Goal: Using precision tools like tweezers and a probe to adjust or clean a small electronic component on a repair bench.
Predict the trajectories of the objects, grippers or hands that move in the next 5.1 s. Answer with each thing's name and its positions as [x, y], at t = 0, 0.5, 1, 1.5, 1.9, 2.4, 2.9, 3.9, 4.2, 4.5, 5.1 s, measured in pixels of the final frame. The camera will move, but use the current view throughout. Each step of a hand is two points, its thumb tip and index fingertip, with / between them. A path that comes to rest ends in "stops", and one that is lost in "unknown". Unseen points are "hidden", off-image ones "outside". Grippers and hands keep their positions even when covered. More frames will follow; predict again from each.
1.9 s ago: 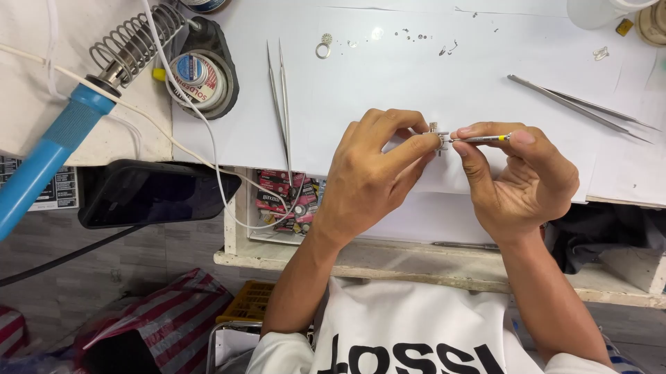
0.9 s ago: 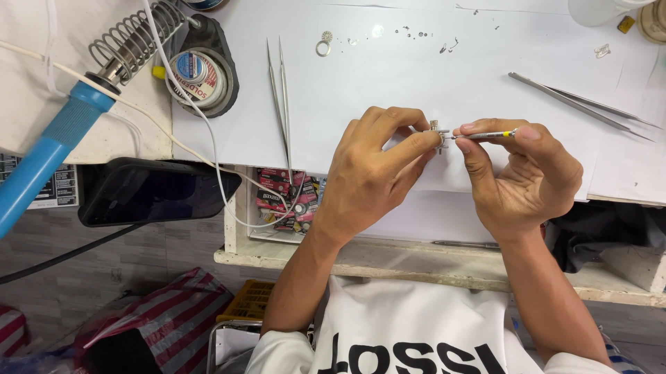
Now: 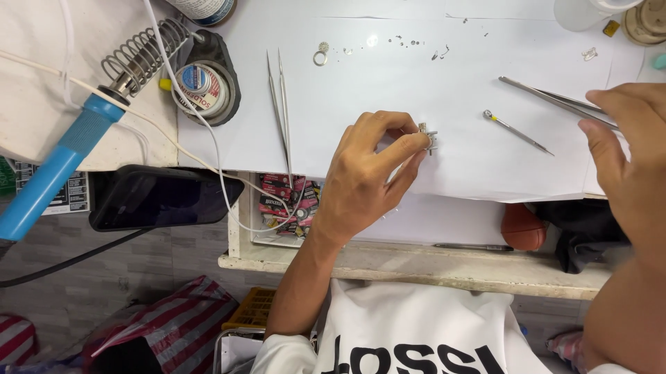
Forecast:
long steel tweezers: [567, 103] [634, 55] [573, 110] [560, 149] [559, 163] [554, 155] [552, 154] stops
right hand: [593, 115]/[595, 94] [623, 95]/[617, 77] [539, 130]/[565, 124] [522, 147]/[556, 144] [518, 157]/[551, 157] [513, 152]/[540, 152] [507, 152]/[535, 149] [507, 153]/[534, 153] stops

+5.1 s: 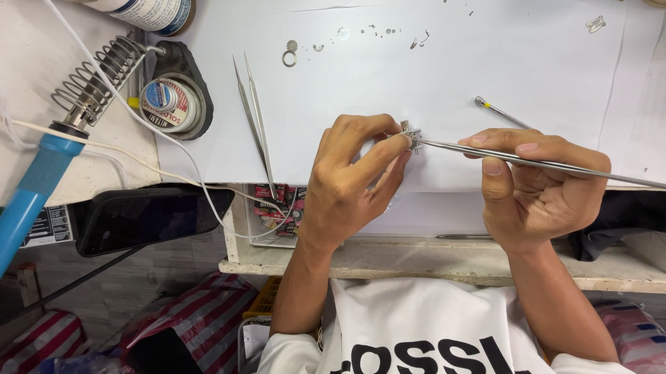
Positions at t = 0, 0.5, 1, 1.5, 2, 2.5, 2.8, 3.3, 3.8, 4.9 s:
long steel tweezers: [543, 164] [542, 163] [543, 161] [546, 161] [546, 164] [546, 166] [546, 151] [494, 232] [466, 227] [453, 224]
small metal holder with watch movement: [411, 137] [411, 138] [410, 140] [409, 140] [409, 140] [407, 142] [407, 143] [393, 133] [397, 137] [406, 141]
left hand: [400, 143]/[403, 149] [401, 145]/[402, 148] [402, 146]/[404, 139] [403, 146]/[402, 134] [404, 149]/[399, 131] [401, 150]/[399, 131] [400, 150]/[398, 133] [389, 142]/[386, 122] [393, 143]/[389, 125] [406, 148]/[400, 133]
right hand: [498, 155]/[533, 155] [495, 155]/[530, 152] [498, 152]/[533, 151] [504, 154]/[540, 151] [500, 155]/[538, 155] [505, 154]/[544, 154] [521, 148]/[556, 145] [469, 217]/[489, 221] [459, 211]/[464, 223] [456, 196]/[450, 220]

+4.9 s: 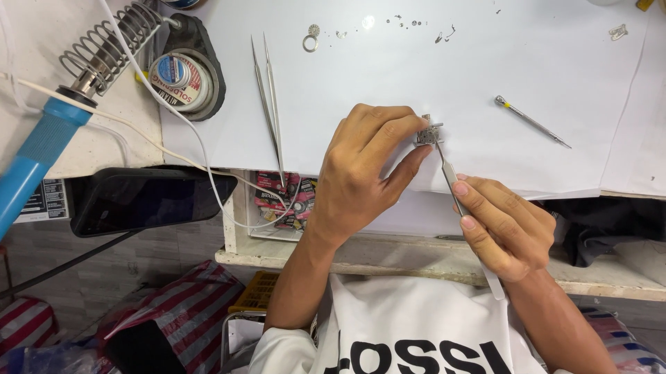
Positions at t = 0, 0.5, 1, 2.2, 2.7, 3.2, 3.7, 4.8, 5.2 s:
long steel tweezers: [467, 220] [468, 221] [468, 221] [630, 170] [568, 158] [565, 164] [565, 163] [566, 164] [621, 156]
left hand: [429, 141]/[423, 124] [427, 140]/[423, 128] [426, 139]/[423, 136] [428, 141]/[426, 130] [424, 135]/[428, 143] [427, 136]/[431, 141] stops
right hand: [470, 194]/[467, 216] [468, 194]/[469, 218] [469, 193]/[469, 217] [661, 193]/[632, 164] [520, 136]/[565, 145] [512, 146]/[552, 150] [507, 144]/[551, 151] [506, 143]/[549, 153] [611, 159]/[660, 150]

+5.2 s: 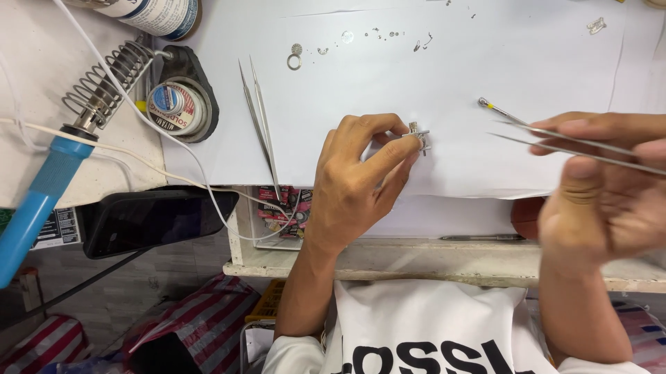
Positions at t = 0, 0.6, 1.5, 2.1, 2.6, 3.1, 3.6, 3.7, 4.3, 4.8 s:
long steel tweezers: [598, 153] [557, 169] [550, 167] stops
left hand: [406, 145]/[414, 151] [410, 143]/[415, 148] [414, 142]/[417, 147] [412, 143]/[415, 148] [415, 143]/[415, 149] [415, 143]/[416, 146] [413, 143]/[416, 148] [414, 143]/[413, 146] [414, 144]/[415, 138] [412, 143]/[417, 144]
right hand: [589, 156]/[635, 145] [495, 152]/[541, 153] [485, 154]/[527, 152] [485, 153]/[523, 153] [484, 154]/[521, 154] [485, 154]/[521, 154] [485, 155]/[520, 155] [485, 155]/[520, 155] [489, 155]/[527, 155] [489, 155]/[526, 155]

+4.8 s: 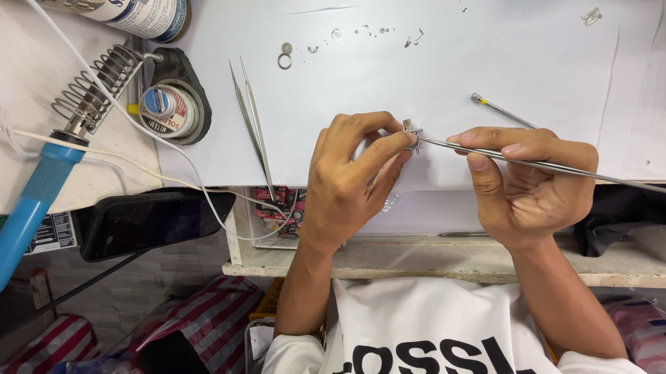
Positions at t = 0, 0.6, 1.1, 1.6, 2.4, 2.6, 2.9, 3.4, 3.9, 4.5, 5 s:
long steel tweezers: [543, 165] [541, 164] [540, 163] [541, 163] [538, 160] [538, 160] [538, 160] [515, 214] [491, 217] [479, 218] [476, 219]
left hand: [403, 141]/[407, 142] [403, 148]/[398, 129] [403, 148]/[396, 129] [402, 146]/[397, 128] [403, 149]/[398, 130] stops
right hand: [481, 152]/[518, 152] [481, 151]/[522, 151] [482, 151]/[522, 151] [482, 150]/[523, 150] [478, 149]/[517, 149] [477, 149]/[518, 149] [480, 148]/[519, 148] [479, 193]/[505, 201] [475, 192]/[487, 209] [466, 185]/[458, 196] [465, 195]/[457, 203]

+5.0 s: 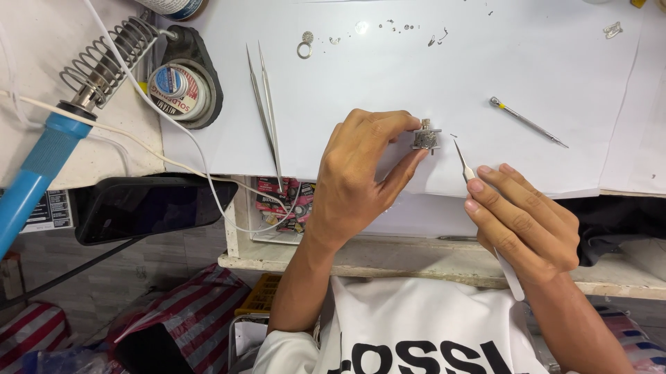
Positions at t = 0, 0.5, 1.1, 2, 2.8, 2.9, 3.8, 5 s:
long steel tweezers: [488, 220] [486, 220] [484, 218] [478, 221] [480, 220] [481, 220] [488, 219] [562, 176]
left hand: [425, 145]/[415, 129] [425, 144]/[414, 127] [423, 145]/[414, 129] [421, 144]/[422, 128] [421, 142]/[424, 136] [422, 142]/[426, 133] [419, 142]/[426, 146] [419, 140]/[425, 150]
right hand: [478, 196]/[470, 204] [479, 188]/[471, 198] [479, 185]/[468, 196] [474, 186]/[460, 203] [475, 188]/[463, 205] [474, 187]/[464, 203] [473, 188]/[471, 200] [521, 150]/[538, 163]

